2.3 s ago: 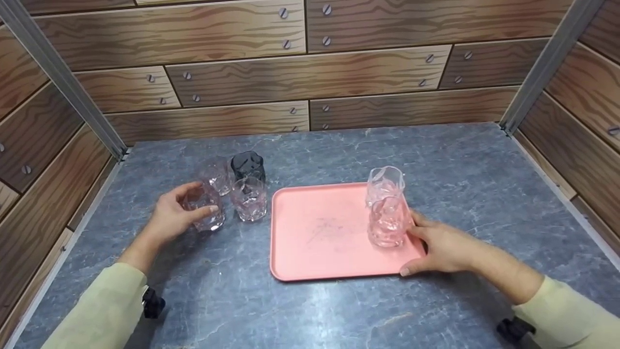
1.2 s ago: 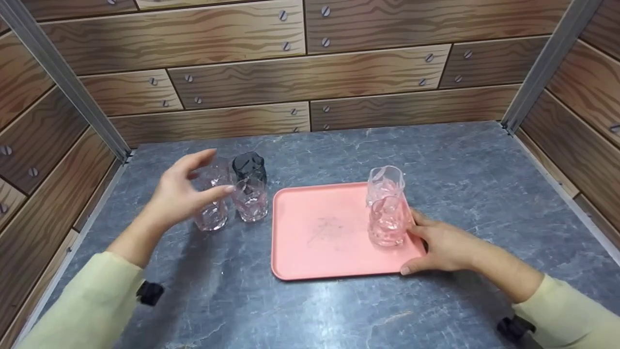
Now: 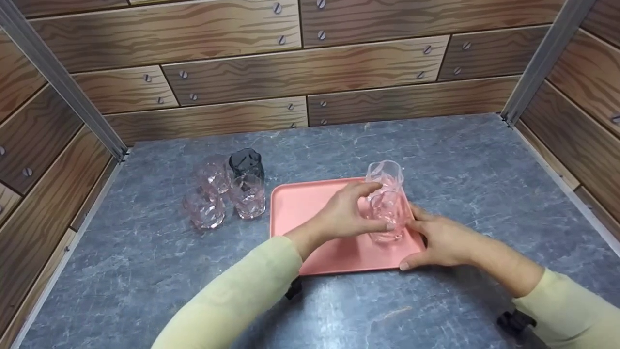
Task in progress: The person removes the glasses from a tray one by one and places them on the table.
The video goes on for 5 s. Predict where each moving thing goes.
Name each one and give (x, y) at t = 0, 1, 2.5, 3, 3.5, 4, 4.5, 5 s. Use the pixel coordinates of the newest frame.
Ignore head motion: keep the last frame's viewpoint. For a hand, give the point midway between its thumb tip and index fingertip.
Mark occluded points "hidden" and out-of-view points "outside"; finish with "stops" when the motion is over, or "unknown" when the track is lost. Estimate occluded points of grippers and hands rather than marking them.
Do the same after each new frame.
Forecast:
pink-tinted textured glass: (387, 217) (385, 219) (281, 207) (259, 218) (245, 229) (243, 237) stops
left hand: (393, 208) (399, 213) (294, 203) (275, 212) (259, 222) (257, 228) (258, 228) unknown

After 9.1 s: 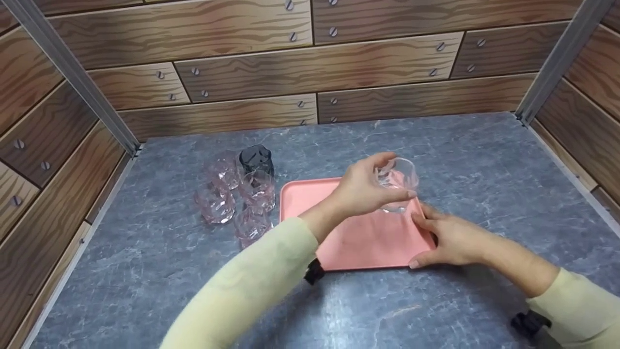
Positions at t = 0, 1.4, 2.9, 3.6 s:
clear textured glass: (396, 184) (238, 184) (209, 234) (209, 239)
left hand: (410, 178) (254, 177) (226, 226) (226, 229)

